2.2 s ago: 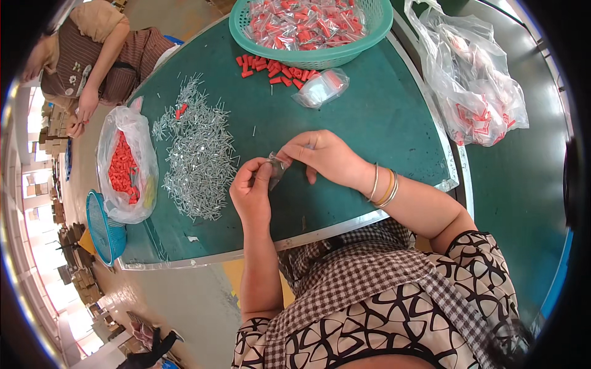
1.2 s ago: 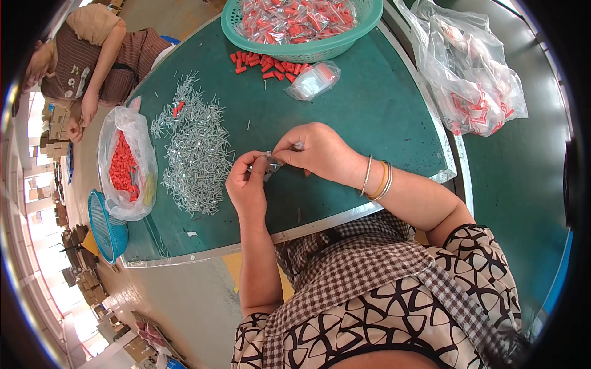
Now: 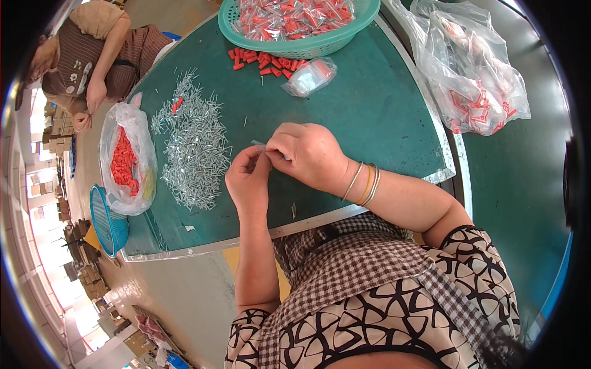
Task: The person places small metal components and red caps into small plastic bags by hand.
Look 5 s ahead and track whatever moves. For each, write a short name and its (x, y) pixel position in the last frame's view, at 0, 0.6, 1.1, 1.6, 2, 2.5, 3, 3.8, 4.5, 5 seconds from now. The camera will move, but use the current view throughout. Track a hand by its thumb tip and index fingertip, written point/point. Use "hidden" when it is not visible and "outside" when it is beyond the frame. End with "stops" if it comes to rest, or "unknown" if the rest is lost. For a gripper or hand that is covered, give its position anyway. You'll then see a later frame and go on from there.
small clear zip bag: (261, 148) (265, 166) (272, 159) (276, 160) (278, 173) (278, 181) (271, 181) (272, 178) (268, 172) (268, 170)
left hand: (266, 151)/(264, 149) (261, 163)/(232, 134) (253, 172)/(260, 159) (220, 157)/(218, 148) (252, 170)/(253, 161) (264, 174)/(261, 169) (263, 178)/(258, 175) (269, 185)/(267, 177) (217, 144)/(211, 139) (211, 151)/(209, 151)
right hand: (277, 156)/(279, 150) (280, 177)/(254, 153) (270, 179)/(257, 151) (272, 180)/(263, 159) (273, 175)/(263, 154) (275, 185)/(260, 156) (272, 193)/(259, 178) (272, 197)/(259, 172) (271, 191)/(258, 168) (269, 191)/(259, 167)

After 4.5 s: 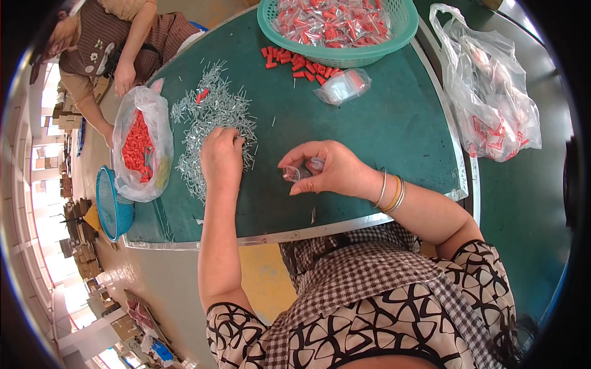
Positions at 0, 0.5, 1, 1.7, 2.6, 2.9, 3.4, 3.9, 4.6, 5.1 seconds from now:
pinch of small metal nails: hidden (223, 149) (225, 144) (228, 136) (297, 169) hidden hidden hidden hidden hidden
left hand: (241, 139)/(236, 133) (234, 145)/(231, 145) (241, 134)/(242, 126) (232, 140)/(232, 135) (292, 172)/(289, 165) (272, 173)/(270, 168) (289, 183)/(291, 174) (281, 193)/(287, 183) (282, 188)/(291, 176) (285, 190)/(291, 178)
right hand: (295, 193)/(284, 168) (294, 193)/(285, 168) (294, 191)/(287, 165) (294, 186)/(286, 163) (294, 193)/(284, 166) (294, 192)/(281, 164) (294, 194)/(281, 164) (295, 207)/(280, 166) stops

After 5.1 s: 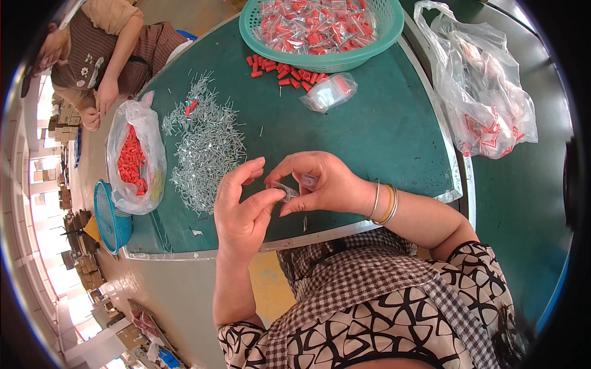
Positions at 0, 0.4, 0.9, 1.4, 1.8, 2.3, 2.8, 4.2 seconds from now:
small clear zip bag: (285, 192) (291, 161) (294, 150) (292, 150) (293, 151) (294, 148) (288, 153) (284, 68)
rolled bundle of small clear bags: (308, 181) (318, 156) (321, 147) (318, 147) (319, 151) (318, 147) (314, 156) hidden
red plastic cap: hidden hidden hidden (280, 80) (282, 103) (285, 141) (287, 153) hidden
left hand: (274, 202)/(279, 190) (242, 124)/(246, 120) (248, 85)/(247, 81) (264, 143)/(269, 129) (289, 86)/(288, 76) (283, 150)/(279, 137) (280, 164)/(278, 157) (261, 70)/(254, 63)
right hand: (285, 215)/(273, 183) (288, 185)/(279, 155) (289, 172)/(286, 142) (286, 169)/(285, 142) (286, 173)/(286, 144) (288, 167)/(286, 142) (286, 176)/(280, 147) (326, 119)/(323, 123)

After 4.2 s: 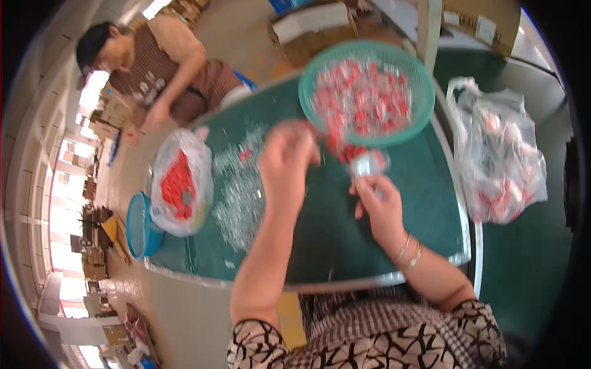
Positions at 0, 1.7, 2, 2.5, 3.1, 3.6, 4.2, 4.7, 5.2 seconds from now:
small clear zip bag: hidden (309, 210) (318, 225) (320, 219) (324, 222) (317, 216) (322, 200) (316, 215) (320, 223)
rolled bundle of small clear bags: hidden (354, 205) (347, 216) (347, 210) (347, 209) (347, 210) (347, 218) hidden hidden
left hand: (312, 138)/(307, 129) (305, 214)/(304, 212) (317, 224)/(319, 218) (315, 216)/(314, 207) (316, 212)/(318, 210) (311, 209)/(312, 208) (320, 215)/(318, 213) (309, 217)/(308, 219) (312, 223)/(312, 226)
right hand: (359, 184)/(355, 186) (330, 205)/(328, 203) (324, 222)/(323, 204) (325, 218)/(324, 214) (328, 205)/(330, 214) (327, 215)/(325, 214) (332, 219)/(334, 216) (327, 230)/(320, 210) (323, 239)/(315, 213)

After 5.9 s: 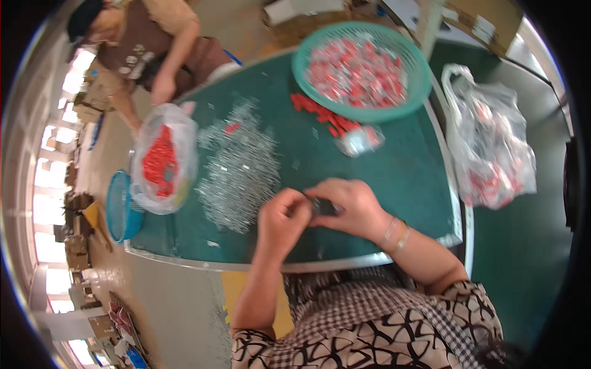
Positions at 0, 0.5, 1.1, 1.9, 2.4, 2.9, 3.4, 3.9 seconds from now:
rolled bundle of small clear bags: hidden (337, 204) (337, 205) (343, 200) (342, 200) (342, 199) (343, 193) (340, 193)
pinch of small metal nails: hidden hidden hidden hidden (230, 167) (239, 168) (250, 169) (294, 203)
left hand: (303, 205)/(304, 203) (310, 218)/(319, 205) (315, 219)/(320, 210) (248, 169)/(241, 160) (234, 166)/(231, 165) (250, 172)/(247, 164) (246, 172)/(249, 167) (292, 206)/(296, 199)

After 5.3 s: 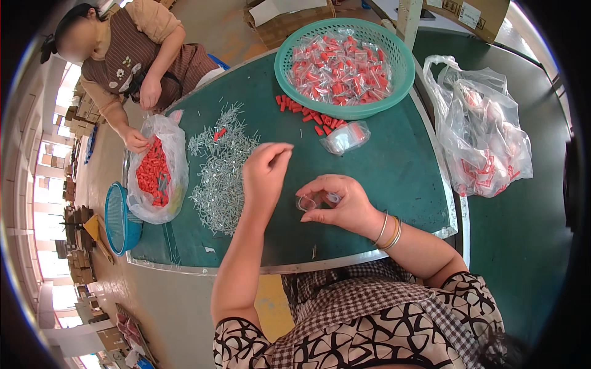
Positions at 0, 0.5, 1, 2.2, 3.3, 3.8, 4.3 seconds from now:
small clear zip bag: (307, 203) (311, 204) (310, 192) (312, 190) (304, 194) stops
rolled bundle of small clear bags: (332, 197) (335, 200) (334, 189) (337, 188) (340, 179) (333, 187) (332, 192)
red plastic cap: hidden hidden (293, 187) (312, 191) hidden hidden hidden
left hand: (288, 155)/(289, 148) (309, 120)/(311, 110) (286, 187)/(283, 177) (301, 139)/(304, 131) (298, 205)/(301, 199) (287, 198)/(290, 190) (298, 194)/(299, 190)
right hand: (305, 221)/(301, 197) (308, 221)/(305, 196) (306, 210)/(302, 185) (307, 209)/(304, 182) (314, 186)/(310, 169) (308, 195)/(308, 191) (310, 196)/(312, 191)

